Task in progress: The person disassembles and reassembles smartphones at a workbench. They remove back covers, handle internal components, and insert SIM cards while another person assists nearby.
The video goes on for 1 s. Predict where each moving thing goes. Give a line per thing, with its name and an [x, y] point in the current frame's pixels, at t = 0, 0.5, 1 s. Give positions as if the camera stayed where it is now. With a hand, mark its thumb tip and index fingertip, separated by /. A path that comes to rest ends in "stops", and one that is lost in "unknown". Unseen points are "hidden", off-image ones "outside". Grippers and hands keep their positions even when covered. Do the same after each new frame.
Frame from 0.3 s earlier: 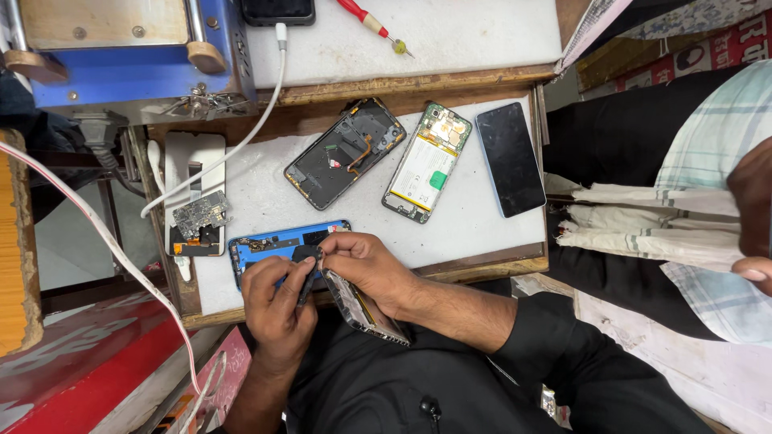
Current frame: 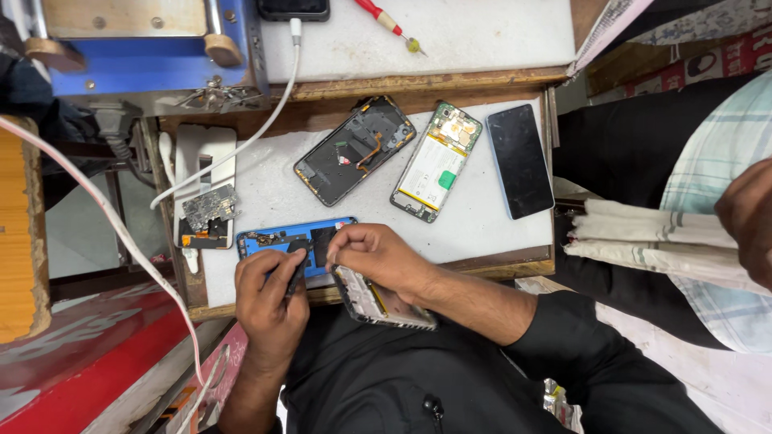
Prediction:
small black phone component: [297, 259] [312, 259] [316, 259]
left hand: [297, 274]/[299, 252] [308, 279]/[312, 251] [307, 288]/[317, 253]

